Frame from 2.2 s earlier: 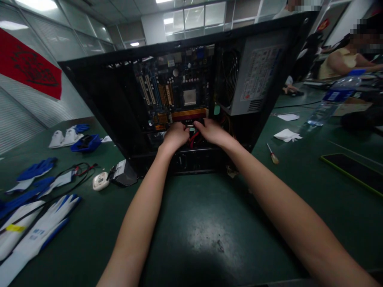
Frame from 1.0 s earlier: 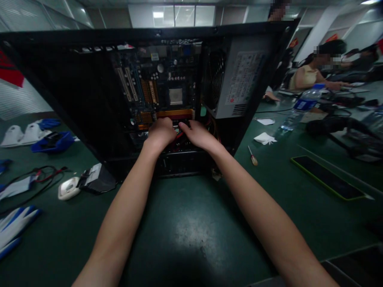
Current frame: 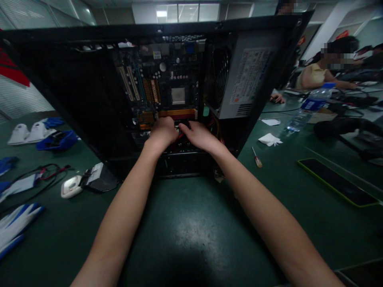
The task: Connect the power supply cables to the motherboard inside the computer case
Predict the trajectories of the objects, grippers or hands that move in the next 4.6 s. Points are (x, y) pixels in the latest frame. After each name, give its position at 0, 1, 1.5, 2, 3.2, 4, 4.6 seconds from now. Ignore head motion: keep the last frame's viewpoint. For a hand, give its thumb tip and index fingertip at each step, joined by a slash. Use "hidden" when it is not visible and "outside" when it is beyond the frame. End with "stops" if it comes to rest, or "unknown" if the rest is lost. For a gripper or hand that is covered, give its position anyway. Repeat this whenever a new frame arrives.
left hand: (176, 130)/(173, 129) (178, 131)/(173, 125) (178, 134)/(174, 138) (176, 134)/(172, 141) (175, 133)/(172, 136) (176, 133)/(173, 134) (175, 129)/(172, 130)

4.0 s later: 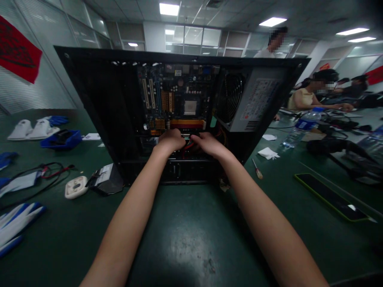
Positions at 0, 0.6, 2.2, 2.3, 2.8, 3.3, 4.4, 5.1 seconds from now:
left hand: (185, 140)/(181, 141) (185, 136)/(180, 137) (183, 137)/(185, 137) (183, 137)/(185, 137) (183, 137)/(185, 136) (184, 137)/(185, 136) (186, 137)/(186, 136) (186, 137)/(189, 136)
right hand: (191, 137)/(190, 142) (192, 133)/(193, 134) (191, 134)/(191, 134) (191, 134)/(192, 134) (192, 135)/(190, 138) (195, 137)/(192, 138) (189, 133)/(186, 132) (190, 134)/(185, 133)

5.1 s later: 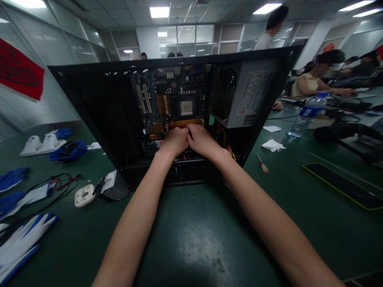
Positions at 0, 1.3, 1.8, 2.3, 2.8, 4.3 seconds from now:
multicolored power cable bundle with black 24-pin connector: (189, 150) hidden hidden (192, 144) (188, 135) (188, 127)
left hand: (186, 138)/(188, 136) (186, 138)/(183, 145) (195, 139)/(188, 147) (196, 142)/(194, 130) (186, 116)/(183, 120) unknown

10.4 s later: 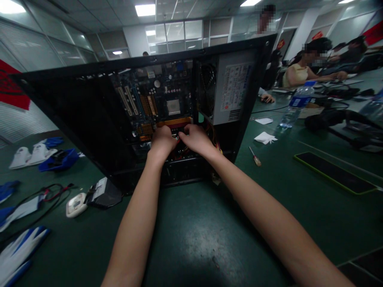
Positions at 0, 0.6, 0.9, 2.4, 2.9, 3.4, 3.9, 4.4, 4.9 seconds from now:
right hand: (179, 133)/(182, 136) (179, 134)/(182, 136) (181, 134)/(181, 135) (181, 138)/(180, 135) (182, 137)/(178, 133) (183, 135)/(180, 139) (186, 137)/(185, 138) (187, 140)/(185, 139) (186, 137)/(186, 138)

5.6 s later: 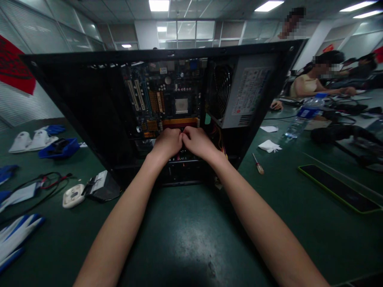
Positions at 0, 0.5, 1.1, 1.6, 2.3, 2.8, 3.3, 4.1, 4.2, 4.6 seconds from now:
multicolored power cable bundle with black 24-pin connector: (183, 149) (182, 148) (182, 147) (180, 150) (159, 166) (153, 147) (201, 101) (197, 108) (196, 109) (198, 114)
left hand: (181, 135)/(180, 138) (185, 137)/(183, 142) (183, 132)/(180, 141) (174, 127)/(173, 128) (165, 154)/(162, 158) (161, 103)/(160, 127) unknown

